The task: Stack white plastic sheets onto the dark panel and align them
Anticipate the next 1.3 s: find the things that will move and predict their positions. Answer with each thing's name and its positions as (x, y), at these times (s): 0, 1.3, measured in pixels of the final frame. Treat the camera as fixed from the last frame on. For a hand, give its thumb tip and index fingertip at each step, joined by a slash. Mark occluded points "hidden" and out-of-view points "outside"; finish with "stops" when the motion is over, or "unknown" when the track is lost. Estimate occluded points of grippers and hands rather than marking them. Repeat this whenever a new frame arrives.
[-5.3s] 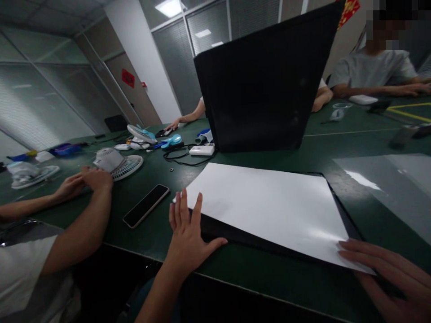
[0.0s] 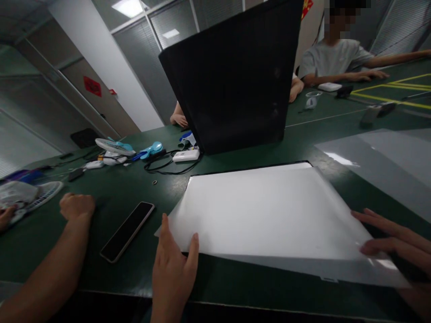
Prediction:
left hand: (193, 234)/(163, 216) (187, 258)/(182, 231)
right hand: (380, 269)/(364, 246) (358, 269)/(346, 231)

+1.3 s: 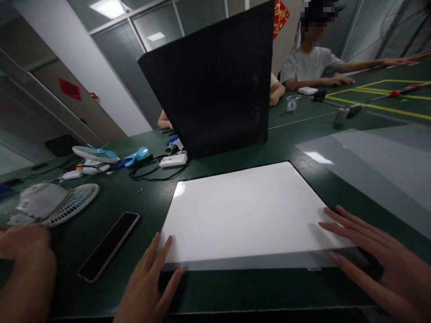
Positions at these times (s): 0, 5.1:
translucent white plastic sheet: (380, 172) (245, 216)
left hand: (174, 268)/(170, 240) (163, 262)/(152, 242)
right hand: (333, 261)/(322, 226) (354, 261)/(337, 230)

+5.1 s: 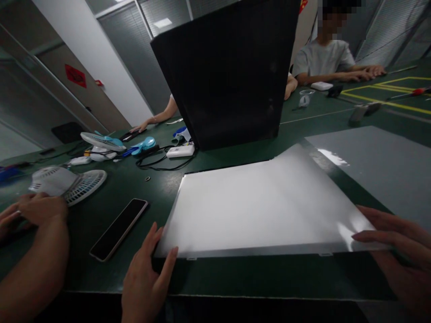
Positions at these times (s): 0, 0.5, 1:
left hand: (173, 247)/(161, 228) (177, 248)/(175, 234) (178, 252)/(173, 232)

